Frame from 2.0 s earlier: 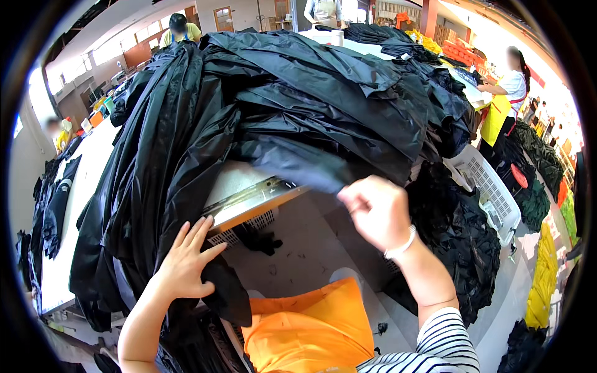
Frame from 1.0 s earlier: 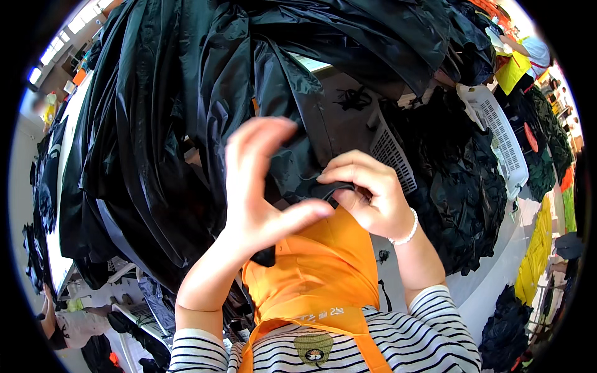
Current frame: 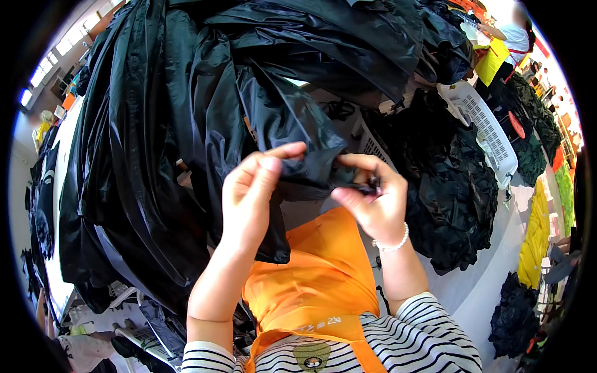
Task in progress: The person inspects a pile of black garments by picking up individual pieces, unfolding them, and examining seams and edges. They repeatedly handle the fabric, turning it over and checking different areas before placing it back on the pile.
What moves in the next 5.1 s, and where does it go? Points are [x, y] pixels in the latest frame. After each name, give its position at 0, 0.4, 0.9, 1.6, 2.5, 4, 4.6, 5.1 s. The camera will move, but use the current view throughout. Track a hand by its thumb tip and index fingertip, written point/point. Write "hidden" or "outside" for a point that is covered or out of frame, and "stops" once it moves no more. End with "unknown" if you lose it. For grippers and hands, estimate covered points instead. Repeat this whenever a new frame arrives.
small thread snips: [375, 184] [371, 167] [368, 160] [347, 175] [330, 172] [363, 207] [252, 261] [358, 54]
black nylon garment 1: [291, 131] [278, 132] [273, 137] [268, 135] [264, 132] [274, 163] [202, 208] [165, 161]
left hand: [271, 158]/[291, 157] [316, 247]/[309, 145] [276, 168]/[293, 182] [299, 165]/[288, 198] [291, 160]/[303, 174] [288, 234]/[284, 228] [246, 170]/[231, 167] [176, 199]/[161, 210]
right hand: [334, 185]/[339, 165] [347, 172]/[347, 187] [339, 160]/[343, 179] [331, 174]/[332, 168] [323, 178]/[334, 161] [330, 244]/[324, 191] [243, 265]/[231, 259] [352, 62]/[359, 44]

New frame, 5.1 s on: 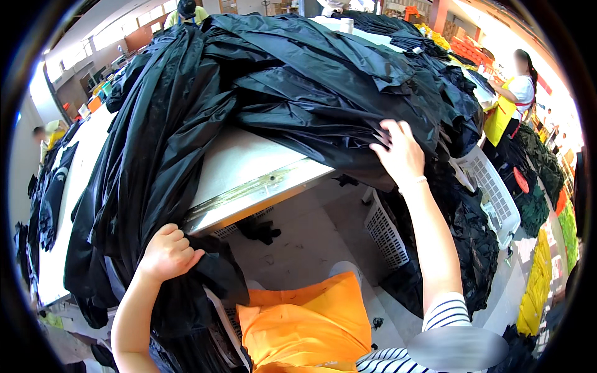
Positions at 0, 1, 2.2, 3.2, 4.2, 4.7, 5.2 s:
small thread snips: [382, 139] [374, 232] [412, 261] [401, 264] [383, 273] [399, 268] [367, 280]
black nylon garment 2: [322, 138] [307, 207] [335, 233] [325, 221] [312, 217] stops
left hand: [198, 252]/[182, 259] [345, 297]/[331, 253] [306, 248]/[304, 248] [332, 267]/[344, 268] [341, 288]/[346, 277] [338, 278]/[340, 271] [343, 276]/[344, 268]
right hand: [375, 146]/[384, 129] [362, 216]/[354, 229] [403, 257]/[403, 264] [381, 263]/[378, 267] [368, 278]/[367, 282] [393, 265]/[394, 258] [363, 284]/[369, 278]

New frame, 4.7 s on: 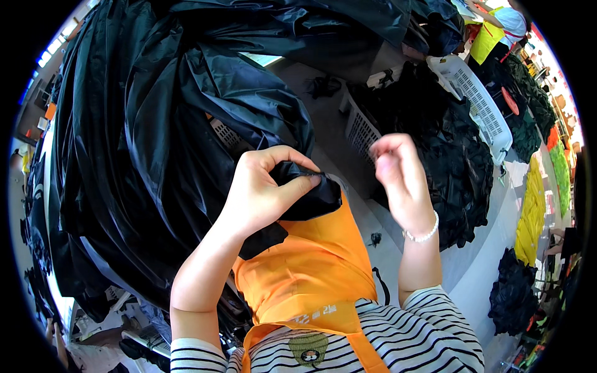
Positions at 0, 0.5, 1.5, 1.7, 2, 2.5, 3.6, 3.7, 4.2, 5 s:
small thread snips: [383, 164] [344, 183] [351, 191] [346, 185] [337, 182] hidden [262, 207] [273, 209] [303, 187] [347, 155]
black nylon garment 2: [257, 114] [259, 113] [258, 112] [257, 112] [259, 111] [209, 172] hidden hidden hidden hidden
black nylon garment 3: hidden hidden hidden hidden hidden hidden [216, 113] [214, 113] [222, 152] [236, 126]
left hand: [307, 184]/[308, 175] [311, 181]/[311, 170] [310, 182]/[310, 169] [311, 183]/[312, 170] [309, 185]/[312, 171] [233, 126]/[233, 93] [236, 171]/[240, 160] [231, 172]/[236, 159] [204, 177]/[206, 158] [231, 146]/[229, 152]
right hand: [374, 160]/[375, 152] [340, 189]/[347, 179] [342, 195]/[350, 186] [338, 191]/[346, 181] [332, 188]/[341, 181] [254, 263]/[219, 254] [265, 207]/[248, 188] [267, 205]/[251, 187] [300, 176]/[292, 167] [317, 168]/[329, 135]

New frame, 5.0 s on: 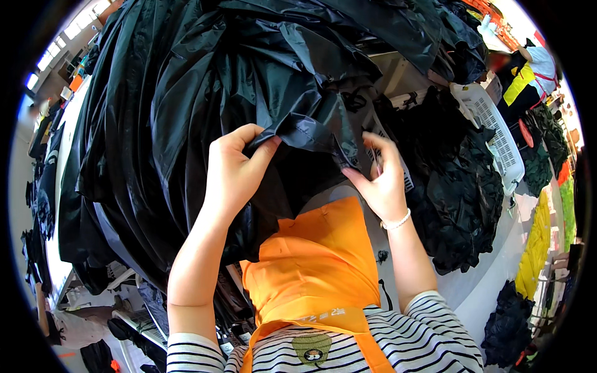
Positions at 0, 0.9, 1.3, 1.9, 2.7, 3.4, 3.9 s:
small thread snips: [375, 163] [390, 164] [383, 174] [381, 171] [295, 232] [354, 30] [323, 75]
black nylon garment 3: [294, 117] [303, 141] [294, 149] [326, 112] [235, 149] [121, 95] [121, 95]
black nylon garment 4: hidden hidden hidden hidden [313, 42] [302, 42] [278, 49]
left hand: [273, 139]/[270, 145] [240, 168]/[236, 151] [227, 183]/[224, 174] [317, 147]/[325, 115] [303, 109]/[314, 116] [195, 174]/[175, 180] [211, 176]/[198, 175]
right hand: [346, 173]/[361, 143] [374, 159]/[383, 178] [366, 164]/[371, 176] [365, 161]/[373, 173] [294, 224]/[295, 219] [352, 36]/[357, 37] [319, 75]/[318, 68]

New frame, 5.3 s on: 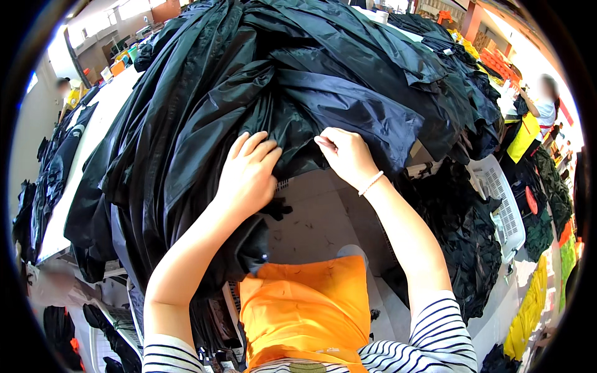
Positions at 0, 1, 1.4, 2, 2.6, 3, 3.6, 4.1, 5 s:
small thread snips: [328, 145] [334, 118] [316, 107] [364, 128] [341, 160] [354, 211] [360, 211] [362, 175] [371, 207]
black nylon garment 4: [291, 140] [300, 135] [241, 138] [252, 181] hidden hidden hidden hidden hidden
black nylon garment 5: [354, 107] [354, 107] [354, 100] [331, 113] [296, 148] [299, 160] [285, 165] [297, 159] [302, 182]
left hand: [268, 167]/[278, 143] [283, 143]/[287, 143] [209, 161]/[208, 162] [249, 201]/[236, 166] [313, 225]/[286, 177] [268, 188]/[282, 172] [268, 215]/[256, 172] [299, 185]/[301, 172] [274, 222]/[277, 229]
right hand: [319, 141]/[326, 144] [314, 117]/[321, 106] [308, 113]/[325, 103] [360, 131]/[371, 117] [321, 157]/[307, 159] [319, 217]/[324, 180] [330, 200]/[331, 185] [333, 186]/[325, 175] [354, 211]/[358, 190]

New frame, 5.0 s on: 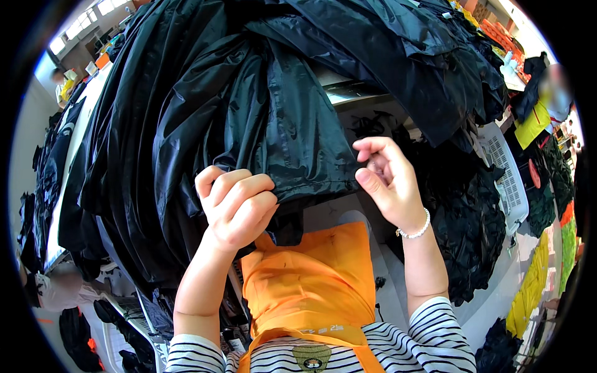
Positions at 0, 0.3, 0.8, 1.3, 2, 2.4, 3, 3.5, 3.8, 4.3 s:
small thread snips: [375, 168] [375, 168] [303, 183] hidden hidden [418, 118] [407, 99] [394, 180] [414, 148] [424, 147]
black nylon garment 5: [289, 135] [295, 142] [259, 136] [233, 89] [233, 89] [233, 89] hidden hidden hidden hidden
black nylon garment 6: hidden hidden [388, 53] [388, 23] [368, 45] [360, 51] [349, 56] [325, 76] [328, 70] [330, 58]
left hand: [267, 189]/[270, 196] [266, 201]/[258, 203] [284, 128]/[281, 116] [285, 142]/[300, 128] [291, 151]/[292, 133] [300, 152]/[295, 132] [363, 200]/[350, 145] [290, 109]/[296, 108] [340, 145]/[286, 74] [341, 115]/[351, 106]
right hand: [355, 172]/[359, 150] [351, 162]/[352, 140] [291, 179]/[291, 159] [466, 24]/[464, 34] [504, 74]/[505, 74] [402, 115]/[409, 106] [390, 99]/[396, 116] [363, 166]/[376, 137] [386, 136]/[387, 137] [395, 141]/[396, 129]

